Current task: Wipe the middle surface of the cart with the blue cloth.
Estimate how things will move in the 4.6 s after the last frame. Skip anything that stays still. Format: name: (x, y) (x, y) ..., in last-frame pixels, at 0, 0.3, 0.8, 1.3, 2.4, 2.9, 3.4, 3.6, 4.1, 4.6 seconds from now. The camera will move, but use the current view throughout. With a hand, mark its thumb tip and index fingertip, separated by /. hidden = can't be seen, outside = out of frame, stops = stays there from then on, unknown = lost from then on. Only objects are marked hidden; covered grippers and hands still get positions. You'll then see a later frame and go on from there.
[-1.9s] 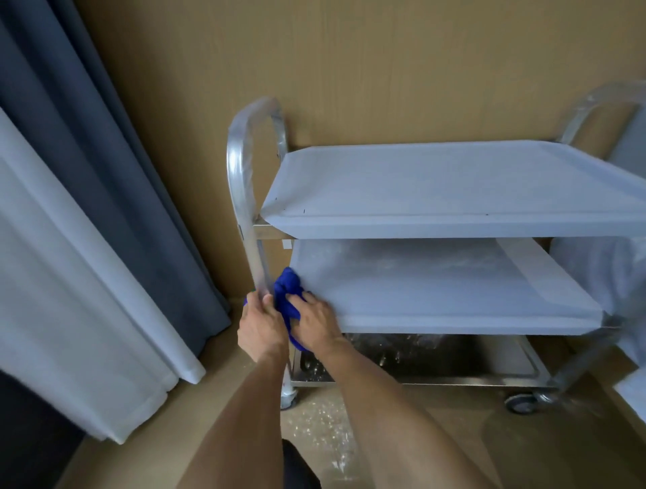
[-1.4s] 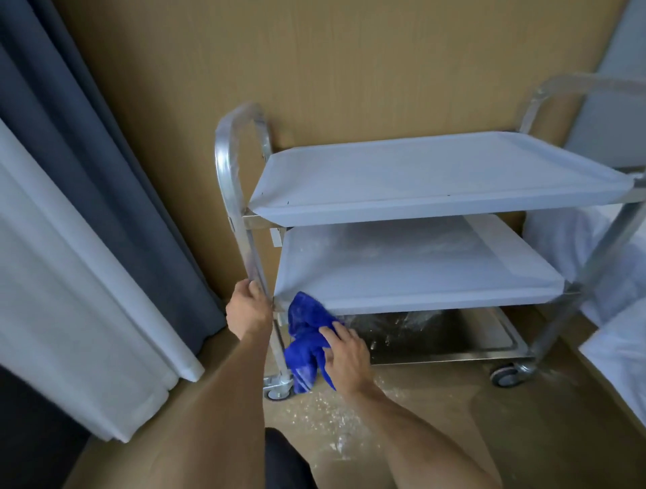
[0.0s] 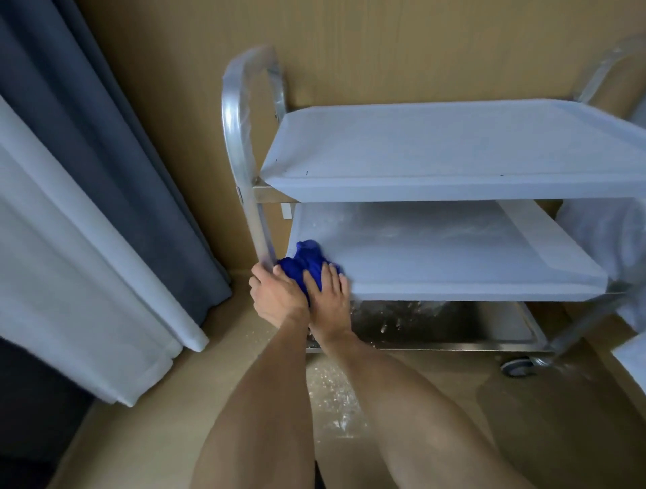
blue cloth: (306, 264) (345, 275) (605, 292) (502, 290) (580, 283) (531, 261) (493, 253) (376, 251) (438, 252) (285, 263)
left hand: (272, 266)/(264, 270) (274, 273)/(257, 269) (375, 283)/(354, 282) (378, 282)/(358, 286) (368, 279)/(357, 283) (368, 275)/(356, 275) (362, 279)/(357, 278) (335, 280)/(335, 282) (277, 262)/(271, 273) (259, 262)/(259, 277)
right hand: (305, 299)/(305, 273) (357, 310)/(368, 274) (582, 290)/(617, 306) (473, 285)/(504, 290) (546, 283)/(572, 285) (541, 267)/(561, 266) (464, 257)/(476, 261) (361, 266)/(368, 262) (444, 252)/(452, 244) (286, 271)/(290, 268)

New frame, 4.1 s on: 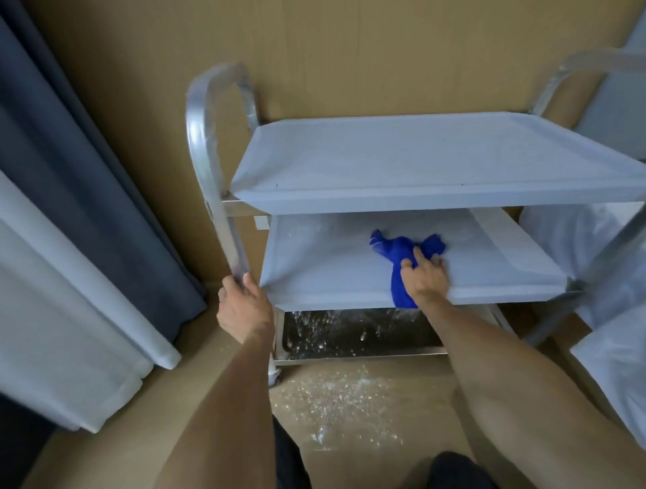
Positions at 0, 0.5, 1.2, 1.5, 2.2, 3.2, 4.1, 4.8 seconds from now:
blue cloth: (405, 260) (254, 276) (349, 269) (266, 277) (544, 277) (455, 254) (253, 278) (449, 272)
left hand: (243, 276)/(238, 287) (224, 276)/(224, 292) (247, 274)/(246, 294) (239, 278)/(241, 291) (336, 312)/(326, 298) (403, 288)/(404, 297) (211, 285)/(226, 296) (296, 292)/(284, 303)
right hand: (409, 260)/(418, 251) (254, 284)/(259, 281) (330, 289)/(344, 262) (264, 316)/(262, 274) (530, 283)/(565, 279) (462, 273)/(464, 273) (245, 291)/(248, 283) (460, 280)/(467, 267)

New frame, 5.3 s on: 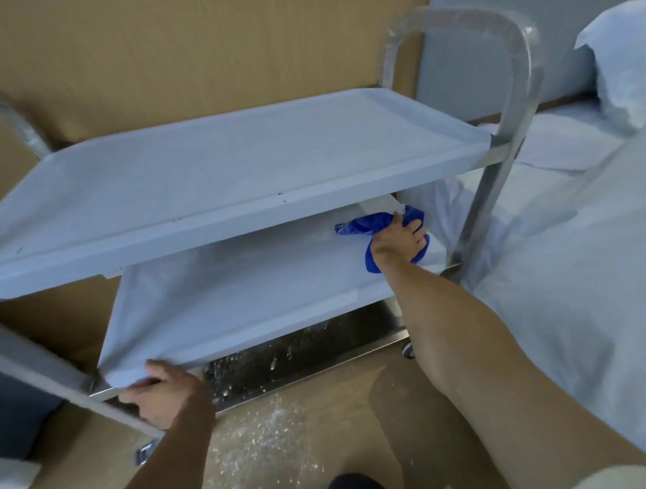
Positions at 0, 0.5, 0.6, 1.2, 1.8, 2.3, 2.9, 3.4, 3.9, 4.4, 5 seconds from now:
blue cloth: (386, 232) (397, 247) (381, 267) (213, 423) hidden hidden outside (357, 342) stops
three-tier metal cart: (268, 227) (268, 227) (268, 227) (268, 227) (268, 227) (268, 227) (294, 206) (310, 215) (299, 246) (292, 299) (281, 378)
right hand: (382, 231)/(403, 213) (387, 258)/(410, 243) (371, 281)/(395, 262) (224, 394)/(227, 401) unknown

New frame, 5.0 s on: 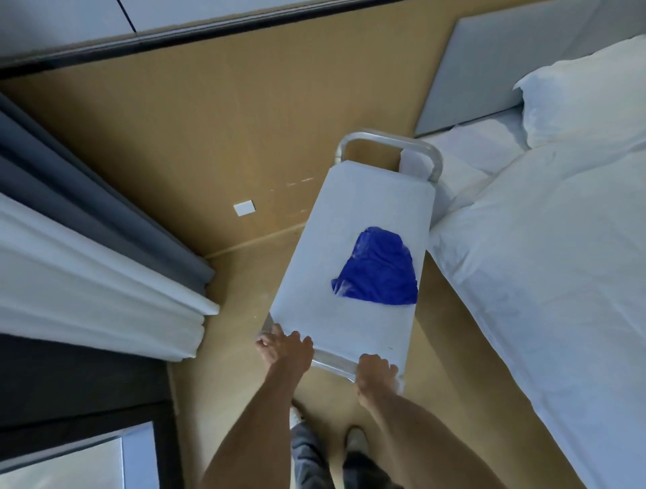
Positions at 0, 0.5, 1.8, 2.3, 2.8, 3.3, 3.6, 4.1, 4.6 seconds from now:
blue cloth: (378, 269) (378, 269) (378, 269) (378, 269) (378, 269) (378, 269) (378, 269) (378, 269) (347, 169)
three-tier metal cart: (358, 262) (336, 257) (274, 271) (286, 262) (304, 251) (331, 223) (337, 203) (340, 192) (343, 196)
left hand: (303, 339)/(292, 344) (315, 355)/(304, 361) (284, 305)/(272, 282) (288, 298)/(284, 270) (314, 286)/(303, 261) (342, 253)/(334, 234) (316, 229)/(296, 220) (327, 215)/(305, 202) (329, 217)/(300, 193)
right hand: (368, 377)/(366, 363) (382, 376)/(380, 360) (308, 283)/(325, 257) (314, 273)/(336, 248) (332, 267)/(357, 244) (362, 236)/(385, 220) (367, 217)/(388, 203) (372, 198)/(393, 183) (326, 162)/(331, 139)

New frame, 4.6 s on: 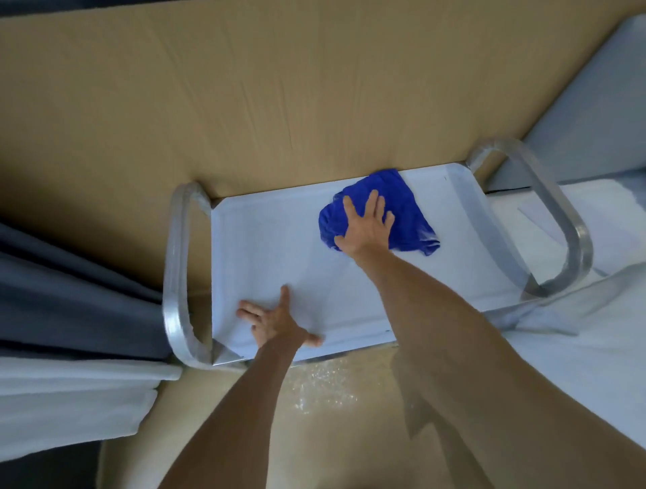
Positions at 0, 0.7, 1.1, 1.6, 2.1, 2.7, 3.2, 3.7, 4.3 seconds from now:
blue cloth: (378, 214) (345, 321) (350, 345) (314, 355) (314, 360) (301, 338) (480, 374) (430, 371) (481, 400)
left hand: (321, 338)/(284, 284) (312, 346)/(319, 362) (307, 350)/(319, 361) (210, 378)/(205, 369) (208, 378)/(198, 372) (244, 383)/(210, 374) (338, 344)/(317, 329) (337, 346)/(318, 330) (295, 378)/(267, 371)
right hand: (336, 238)/(350, 200) (332, 345)/(328, 324) (321, 333)/(332, 304) (265, 353)/(291, 309) (303, 356)/(290, 325) (280, 357)/(276, 323) (448, 320)/(478, 293) (399, 345)/(442, 322) (435, 324)/(479, 314)

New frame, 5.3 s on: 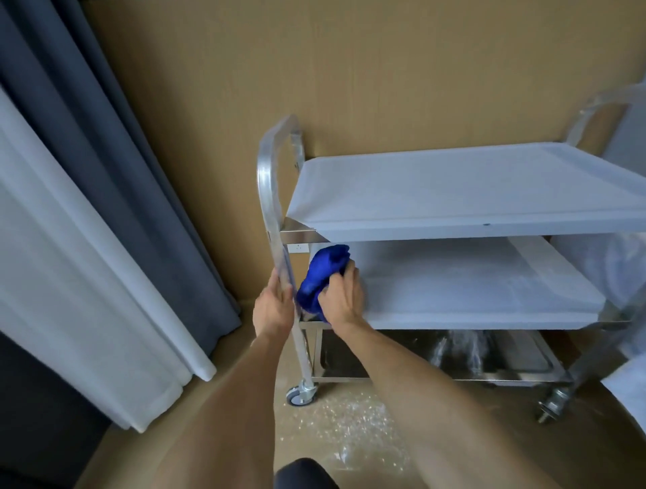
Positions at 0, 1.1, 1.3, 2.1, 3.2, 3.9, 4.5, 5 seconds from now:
blue cloth: (323, 276) (426, 296) (454, 295) (408, 306) (518, 310) (484, 282) (484, 279) (580, 295)
left hand: (285, 282)/(279, 270) (297, 295)/(284, 296) (305, 335)/(295, 320) (291, 301)/(288, 310) (346, 294)/(338, 293) (391, 295)/(384, 289) (391, 290)/(383, 290) (396, 289)/(386, 290)
right hand: (326, 286)/(332, 272) (405, 294)/(414, 283) (427, 294)/(439, 283) (386, 332)/(390, 296) (496, 302)/(507, 290) (458, 268)/(467, 259) (449, 259)/(464, 252) (555, 278)/(586, 273)

